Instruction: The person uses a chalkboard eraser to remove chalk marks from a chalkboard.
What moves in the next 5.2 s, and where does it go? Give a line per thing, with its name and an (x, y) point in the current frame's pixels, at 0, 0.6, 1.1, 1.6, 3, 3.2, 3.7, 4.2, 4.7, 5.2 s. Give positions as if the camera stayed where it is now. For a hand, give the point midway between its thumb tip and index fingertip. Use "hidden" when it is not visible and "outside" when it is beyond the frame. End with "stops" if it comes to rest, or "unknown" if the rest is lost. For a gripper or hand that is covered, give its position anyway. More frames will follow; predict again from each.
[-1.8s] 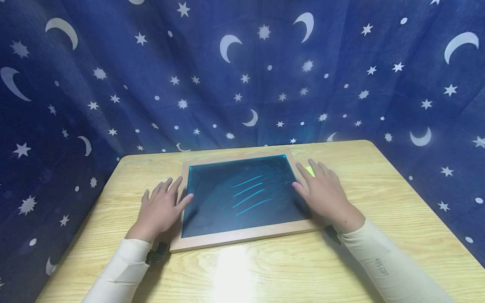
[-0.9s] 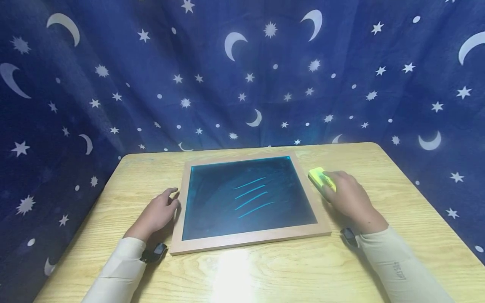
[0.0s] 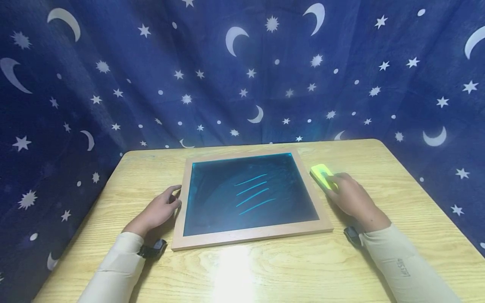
yellow chalkboard eraser: (324, 177) (325, 178) (325, 177) (326, 178) (322, 177) (320, 178) (311, 182) (303, 188) (297, 192) (292, 195)
right hand: (330, 185) (331, 185) (329, 183) (330, 181) (326, 181) (326, 183) (319, 186) (311, 192) (304, 198) (299, 202)

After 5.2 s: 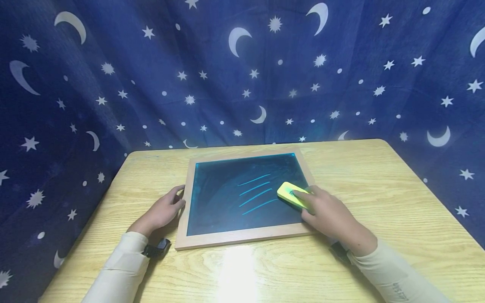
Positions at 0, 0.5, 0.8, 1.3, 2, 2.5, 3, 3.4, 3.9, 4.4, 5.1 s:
yellow chalkboard eraser: (296, 195) (291, 197) (287, 201) (277, 211) (272, 215) (282, 208) (293, 201) (293, 201) (287, 202) (277, 206) (259, 214)
right hand: (302, 202) (296, 204) (291, 207) (281, 217) (275, 222) (285, 215) (296, 207) (297, 207) (290, 210) (278, 214) (260, 222)

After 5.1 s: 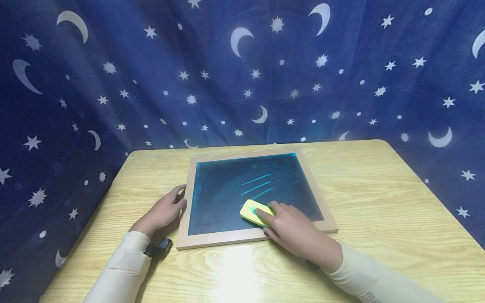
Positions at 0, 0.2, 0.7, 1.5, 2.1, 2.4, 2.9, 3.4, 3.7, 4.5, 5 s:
yellow chalkboard eraser: (260, 214) (257, 215) (255, 217) (272, 206) (283, 196) (287, 193) (292, 188) (290, 187) (287, 188) (273, 200) (266, 208)
right hand: (261, 222) (258, 224) (257, 224) (275, 213) (287, 203) (290, 200) (294, 194) (292, 193) (289, 195) (275, 207) (268, 215)

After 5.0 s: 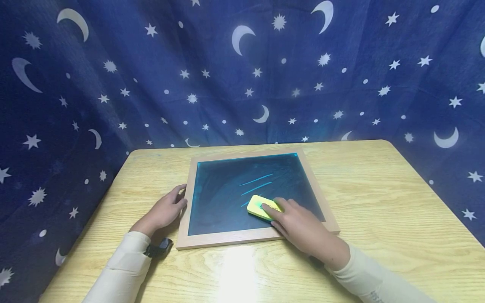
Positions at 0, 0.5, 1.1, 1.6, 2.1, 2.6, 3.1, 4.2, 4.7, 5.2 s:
yellow chalkboard eraser: (267, 209) (263, 213) (263, 210) (271, 200) (281, 192) (277, 194) (264, 203) (248, 220) (247, 220) (250, 215)
right hand: (269, 216) (265, 220) (265, 216) (277, 206) (284, 200) (280, 203) (268, 212) (251, 228) (250, 228) (255, 223)

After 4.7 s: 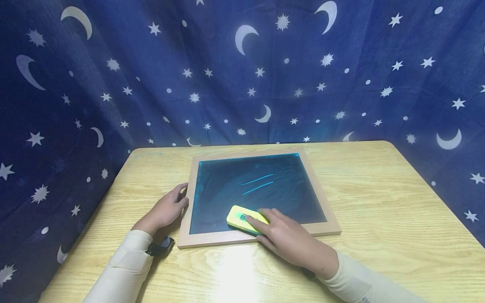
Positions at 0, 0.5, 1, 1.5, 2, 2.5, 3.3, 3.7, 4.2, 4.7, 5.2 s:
yellow chalkboard eraser: (249, 220) (252, 215) (258, 209) (263, 205) (267, 202) (274, 197) (284, 189) (288, 186) (294, 182) (289, 182) (278, 189)
right hand: (252, 228) (257, 223) (263, 217) (269, 212) (273, 209) (279, 204) (289, 197) (293, 194) (298, 190) (292, 191) (282, 198)

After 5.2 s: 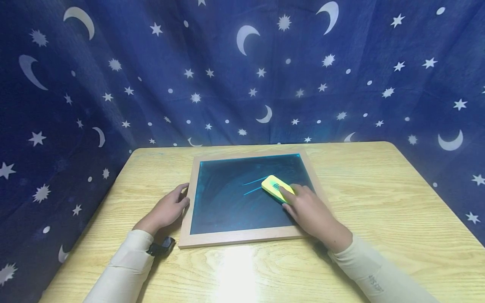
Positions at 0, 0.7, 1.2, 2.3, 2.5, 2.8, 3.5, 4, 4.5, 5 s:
yellow chalkboard eraser: (279, 189) (260, 207) (258, 208) (283, 186) (288, 183) (288, 183) (278, 187) (255, 201) (244, 212) (246, 208)
right hand: (283, 198) (264, 217) (264, 216) (287, 194) (292, 192) (293, 192) (282, 196) (261, 211) (249, 222) (252, 218)

